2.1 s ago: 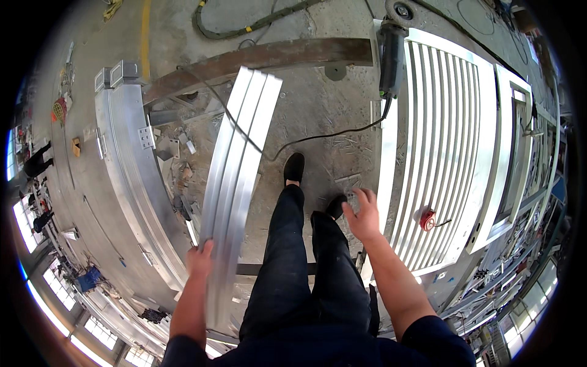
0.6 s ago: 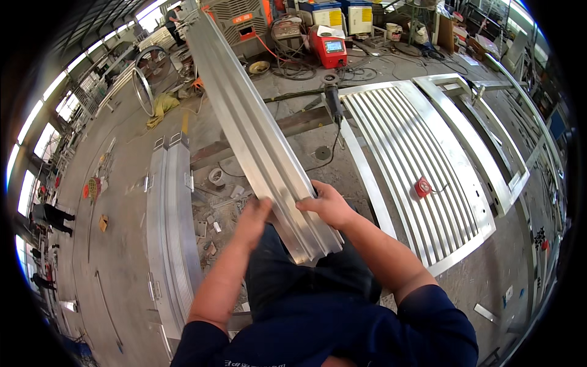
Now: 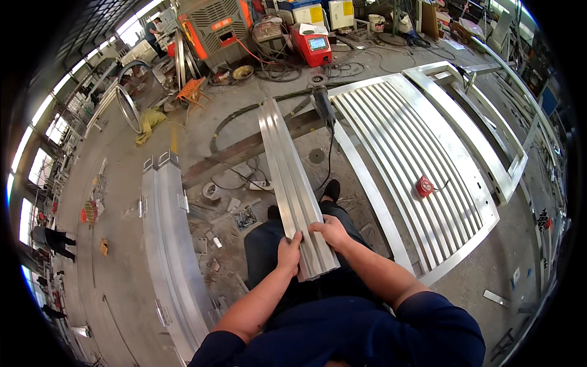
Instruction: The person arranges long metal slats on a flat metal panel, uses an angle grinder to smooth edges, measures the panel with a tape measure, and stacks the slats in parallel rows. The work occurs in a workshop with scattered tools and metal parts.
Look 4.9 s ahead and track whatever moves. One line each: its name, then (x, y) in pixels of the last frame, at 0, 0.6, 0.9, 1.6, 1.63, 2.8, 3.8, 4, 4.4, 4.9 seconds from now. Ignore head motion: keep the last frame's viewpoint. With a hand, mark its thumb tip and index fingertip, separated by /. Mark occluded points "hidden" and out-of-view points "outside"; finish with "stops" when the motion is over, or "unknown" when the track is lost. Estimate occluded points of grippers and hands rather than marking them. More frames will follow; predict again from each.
long ribbed aluminum slat: (292, 188) (302, 186) (305, 187) (286, 187) (281, 191) (260, 203) (258, 203) (262, 204) (272, 199) (274, 200)
red tape measure: (424, 186) (424, 186) (424, 186) (424, 186) (421, 185) (319, 255) (381, 274) (377, 276) (363, 267) (366, 249)
left hand: (298, 232)/(300, 235) (319, 235)/(313, 231) (324, 239)/(313, 236) (295, 233)/(315, 228) (294, 233)/(314, 229) (256, 264)/(254, 257) (256, 251)/(258, 251) (259, 247)/(265, 242) (269, 239)/(277, 229) (273, 240)/(279, 230)
right hand: (311, 226)/(311, 223) (335, 229)/(331, 223) (336, 232)/(334, 232) (415, 191)/(425, 175) (415, 191)/(424, 175) (317, 264)/(315, 250) (363, 271)/(364, 271) (359, 269)/(360, 269) (341, 259)/(348, 259) (342, 246)/(347, 245)

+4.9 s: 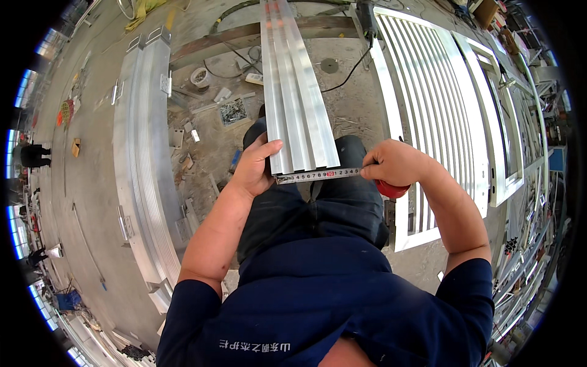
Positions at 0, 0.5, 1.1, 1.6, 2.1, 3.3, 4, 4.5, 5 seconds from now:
red tape measure: (392, 187) (395, 178) (396, 177) (394, 178) (397, 172) stops
right hand: (366, 173)/(368, 174) (368, 169)/(370, 169) (370, 167)/(370, 167) (368, 168)/(370, 168) (370, 162)/(371, 164) stops

